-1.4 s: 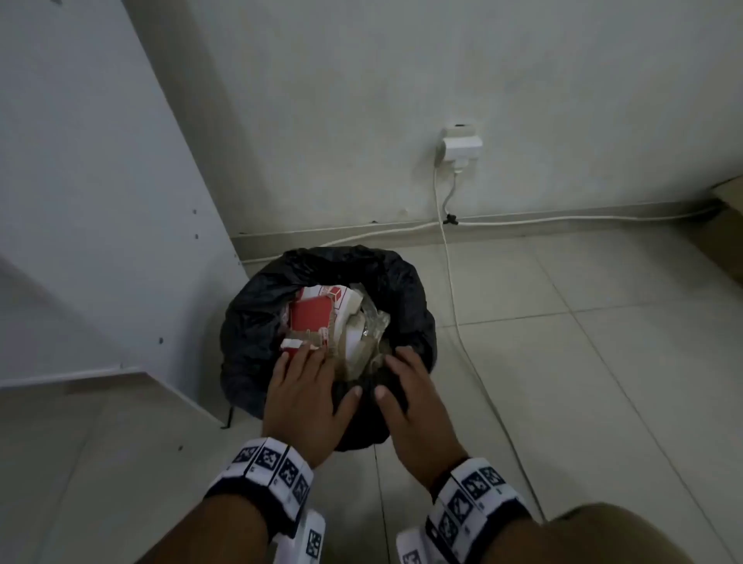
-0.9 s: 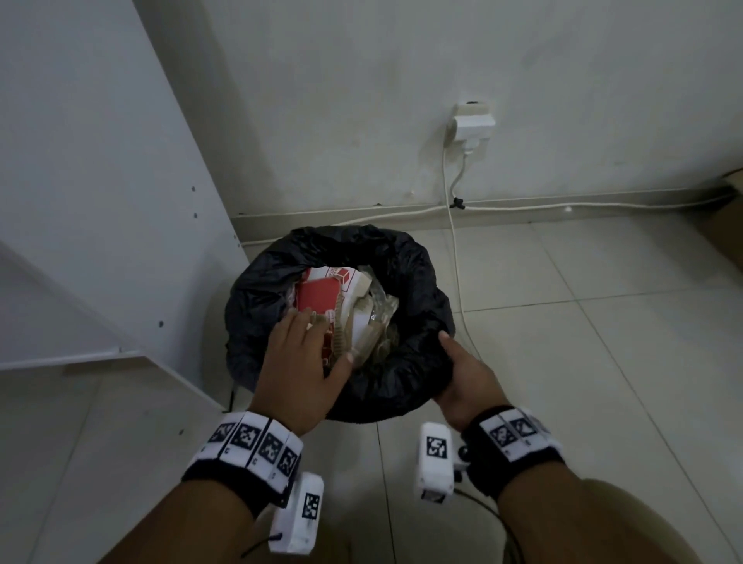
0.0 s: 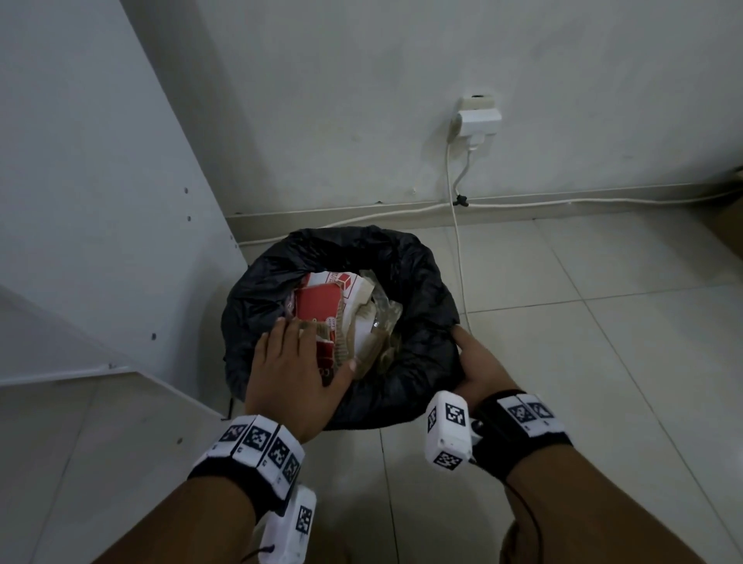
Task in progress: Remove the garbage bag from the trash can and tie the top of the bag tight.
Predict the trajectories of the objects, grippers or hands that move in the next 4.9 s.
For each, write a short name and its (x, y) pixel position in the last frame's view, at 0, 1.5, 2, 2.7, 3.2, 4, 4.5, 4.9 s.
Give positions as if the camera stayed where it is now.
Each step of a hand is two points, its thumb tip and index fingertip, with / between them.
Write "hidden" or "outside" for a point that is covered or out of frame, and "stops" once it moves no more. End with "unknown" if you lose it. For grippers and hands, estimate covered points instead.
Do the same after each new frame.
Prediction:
black garbage bag with red drawstring: (341, 326) (330, 335) (338, 349) (356, 347) (345, 357) (348, 335) (344, 334) (304, 314)
left hand: (350, 360)/(310, 327) (318, 308)/(322, 310) (339, 283)/(351, 274) (293, 268)/(293, 286) (331, 273)/(333, 276) (279, 295)/(292, 295) (278, 275)/(271, 309) (263, 212)/(275, 236)
right hand: (434, 317)/(405, 341) (395, 333)/(377, 334) (366, 278)/(367, 287) (442, 259)/(441, 270) (367, 262)/(360, 271) (372, 191)/(350, 195) (324, 168)/(306, 179) (327, 174)/(328, 133)

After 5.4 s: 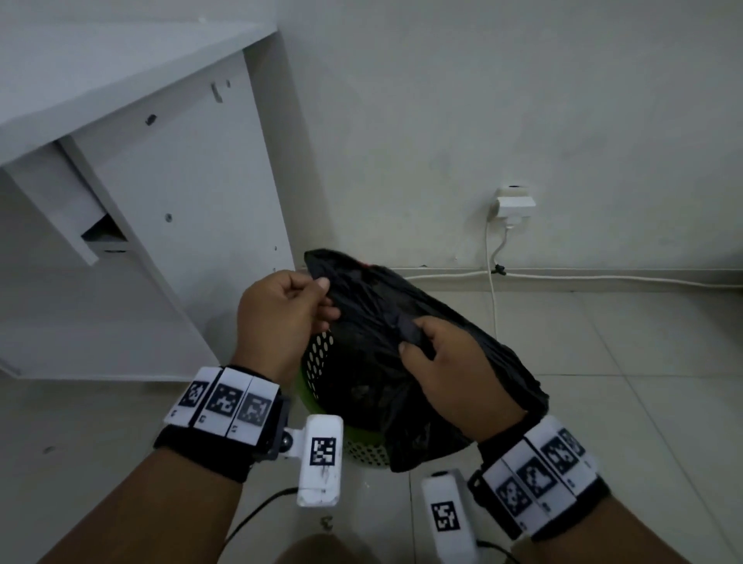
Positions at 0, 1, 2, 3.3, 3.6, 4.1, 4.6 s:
black garbage bag with red drawstring: (389, 355) (397, 361) (416, 348) (446, 347) (407, 348) (401, 380) (387, 365)
left hand: (322, 278)/(323, 290) (360, 266)/(362, 275) (385, 264)/(378, 273) (503, 256)/(489, 237) (491, 275)/(503, 315) (406, 375)/(402, 383) (394, 392)/(397, 392)
right hand: (399, 340)/(393, 339) (449, 327)/(451, 314) (504, 284)/(496, 300) (534, 223)/(521, 236) (557, 212)/(545, 223) (469, 356)/(469, 360) (473, 387)/(473, 387)

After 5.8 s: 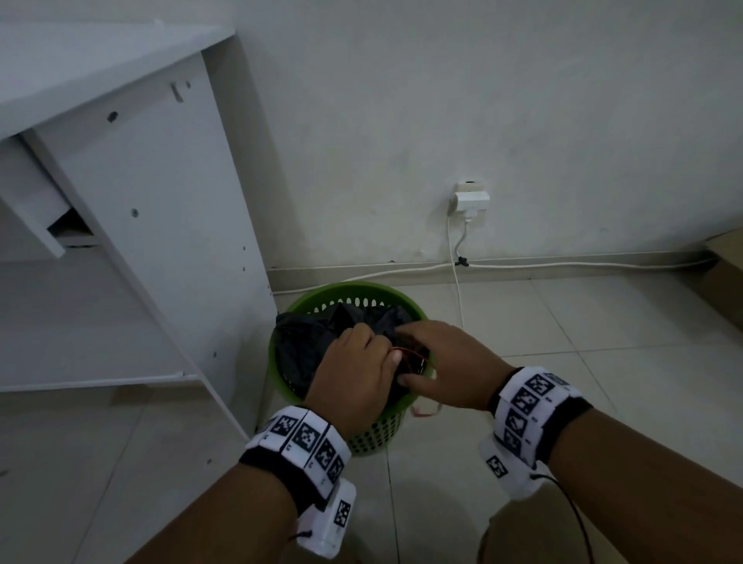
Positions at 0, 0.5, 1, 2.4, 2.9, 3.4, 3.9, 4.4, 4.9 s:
black garbage bag with red drawstring: (346, 343) (357, 367) (369, 380) (344, 380) (350, 388) (358, 378) (363, 354) (351, 362) (351, 363)
left hand: (394, 351)/(383, 363) (332, 331)/(308, 332) (359, 356)/(365, 329) (325, 294)/(328, 296) (288, 271)/(292, 278) (311, 285)/(307, 283) (306, 322)/(287, 342) (346, 313)/(337, 341) (352, 346)/(338, 360)
right hand: (402, 374)/(396, 346) (410, 379)/(397, 378) (363, 346)/(375, 302) (323, 321)/(302, 282) (332, 316)/(318, 318) (340, 334)/(355, 352) (381, 339)/(386, 345) (348, 338)/(360, 342) (362, 353)/(371, 353)

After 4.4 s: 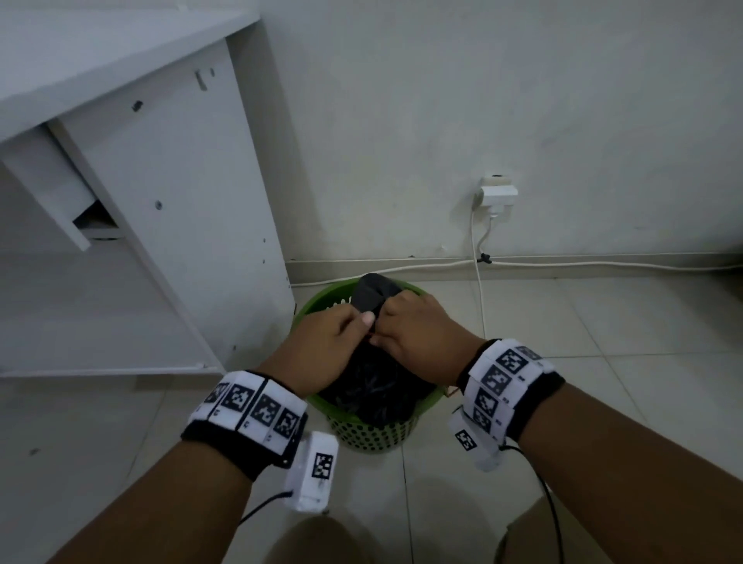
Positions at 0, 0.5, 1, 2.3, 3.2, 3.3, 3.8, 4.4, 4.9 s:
black garbage bag with red drawstring: (374, 363) (373, 364) (373, 355) (377, 350) (391, 356) (391, 357) (394, 358) (389, 353) (383, 355)
left hand: (370, 312)/(360, 341) (374, 346)/(359, 360) (360, 326)/(353, 346) (345, 316)/(327, 341) (392, 319)/(399, 337) (395, 322)/(392, 331) (395, 316)/(400, 319) (387, 299)/(396, 319) (381, 293)/(384, 312)
right hand: (372, 339)/(382, 342) (385, 354)/(393, 353) (392, 353)/(405, 312) (407, 323)/(437, 345) (396, 288)/(409, 309) (400, 281)/(406, 307) (391, 295)/(403, 314) (399, 310)/(396, 302) (402, 312)/(402, 320)

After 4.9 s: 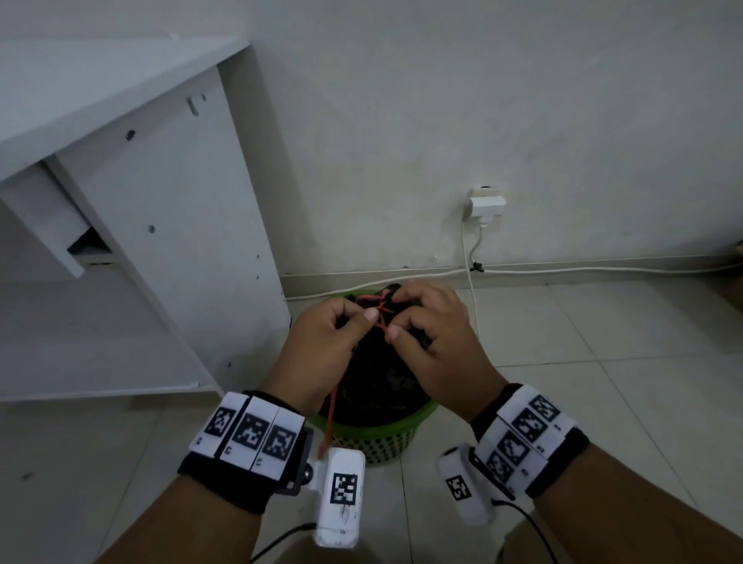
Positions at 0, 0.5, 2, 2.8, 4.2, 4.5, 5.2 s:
left hand: (371, 309)/(374, 327) (377, 307)/(373, 320) (355, 311)/(355, 312) (361, 323)/(373, 331) (349, 346)/(343, 338) (359, 369)/(353, 355) (351, 330)/(365, 343)
right hand: (392, 328)/(392, 334) (418, 275)/(395, 297) (361, 375)/(359, 333) (379, 335)/(376, 327) (360, 384)/(360, 349) (368, 361)/(369, 352) (348, 389)/(366, 340)

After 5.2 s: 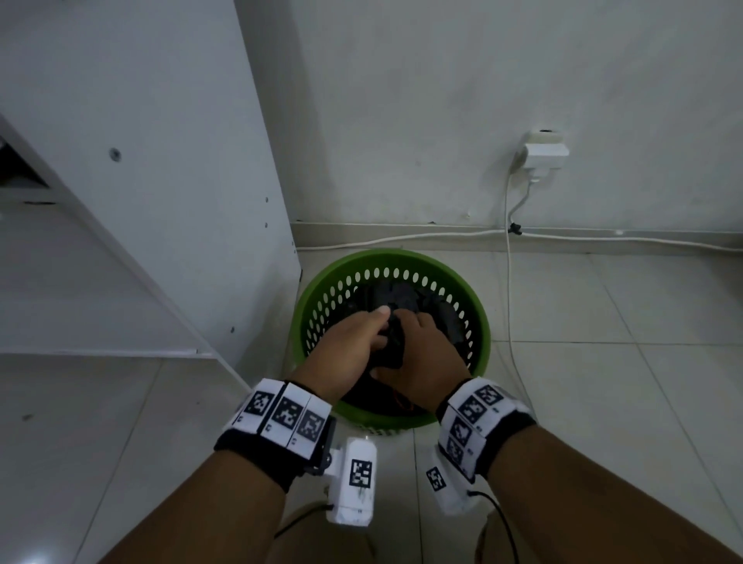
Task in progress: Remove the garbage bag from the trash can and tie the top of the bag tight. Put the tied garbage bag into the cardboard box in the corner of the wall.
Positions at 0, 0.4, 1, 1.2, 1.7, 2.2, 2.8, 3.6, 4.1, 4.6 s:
black garbage bag with red drawstring: (390, 340) (383, 346) (382, 351) (382, 356) (385, 355) (389, 354) (388, 330) (410, 342) (417, 274) hidden
green perforated plastic trash can: (391, 341) (391, 341) (390, 346) (394, 348) (399, 348) (408, 347) (407, 346) (416, 357) (410, 352) hidden
left hand: (382, 306)/(395, 320) (354, 362)/(330, 341) (384, 416)/(318, 342) (384, 421)/(315, 343) (385, 426)/(314, 342) (387, 421)/(323, 331) (392, 424)/(327, 335) (381, 423)/(327, 350) (385, 415)/(320, 370) unknown
right hand: (371, 370)/(393, 312) (386, 343)/(406, 354) (385, 340)/(389, 357) (390, 320)/(402, 344) (397, 292)/(396, 309) (404, 292)/(404, 316) (431, 223)/(428, 258) (451, 218)/(434, 238) (463, 108)/(446, 144) unknown

